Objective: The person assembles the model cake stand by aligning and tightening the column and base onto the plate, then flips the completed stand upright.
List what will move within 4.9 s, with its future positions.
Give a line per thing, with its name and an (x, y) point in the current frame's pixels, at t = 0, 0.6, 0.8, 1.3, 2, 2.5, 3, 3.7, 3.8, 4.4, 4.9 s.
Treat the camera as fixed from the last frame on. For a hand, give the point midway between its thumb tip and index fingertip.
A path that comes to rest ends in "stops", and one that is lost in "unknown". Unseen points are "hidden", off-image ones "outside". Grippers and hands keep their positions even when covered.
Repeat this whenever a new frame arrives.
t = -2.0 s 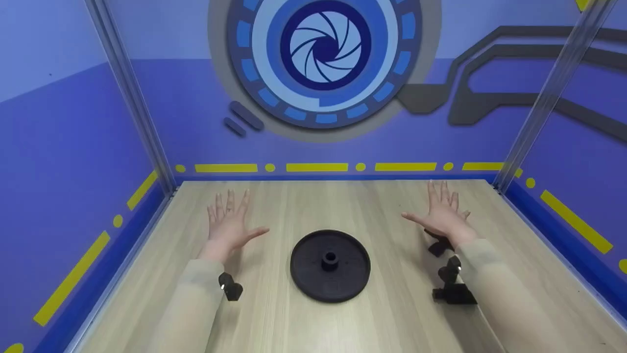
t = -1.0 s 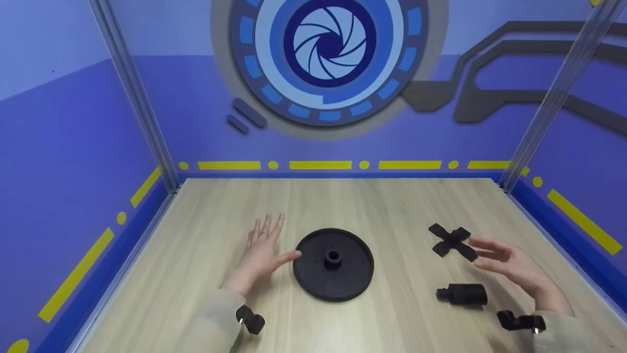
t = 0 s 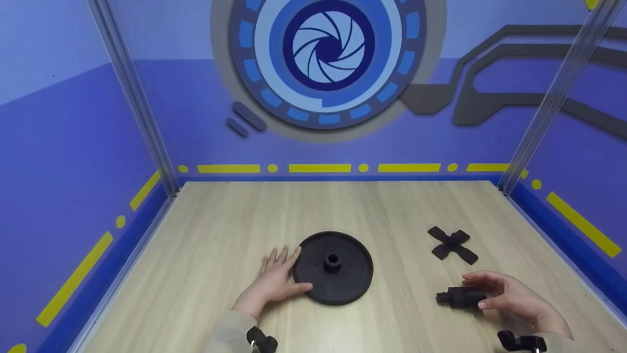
black cylindrical column: (462, 297) (464, 297) (464, 293) (447, 269) (393, 245) (359, 238) (340, 241) (334, 248) stops
right hand: (473, 293) (474, 296) (474, 293) (456, 268) (397, 241) (364, 233) (346, 235) (339, 241) (339, 242) stops

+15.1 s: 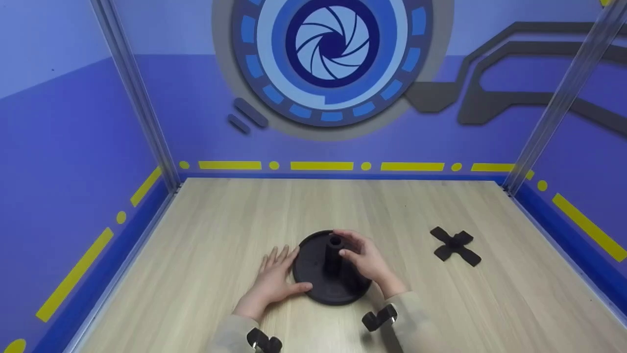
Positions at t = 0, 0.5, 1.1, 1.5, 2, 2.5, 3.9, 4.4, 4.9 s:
black cross-shaped base: (455, 244) (455, 244) (455, 244) (455, 244) (455, 244) (455, 244) (450, 243) (444, 235) (434, 231)
right hand: (339, 245) (339, 245) (348, 245) (374, 234) (432, 226) (470, 236) (467, 252) (458, 245) (452, 242)

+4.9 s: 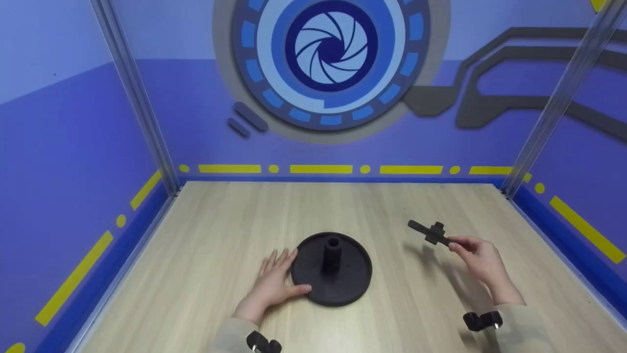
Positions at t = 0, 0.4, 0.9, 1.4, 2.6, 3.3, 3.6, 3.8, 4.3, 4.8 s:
black cross-shaped base: (433, 233) (430, 230) (418, 227) (390, 224) (338, 229) (334, 236) stops
right hand: (451, 244) (449, 240) (439, 232) (411, 230) (358, 228) (354, 234) (354, 236) (354, 237) (353, 242) (353, 248)

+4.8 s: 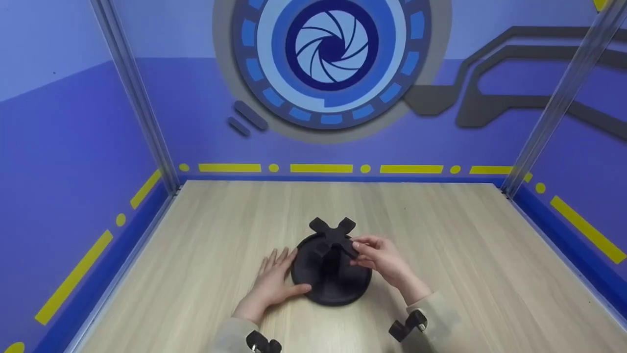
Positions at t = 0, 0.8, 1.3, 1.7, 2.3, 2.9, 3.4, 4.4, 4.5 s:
right hand: (353, 248) (351, 252) (357, 250) (361, 232) (358, 236) (358, 243) (355, 249) (348, 253) (347, 254)

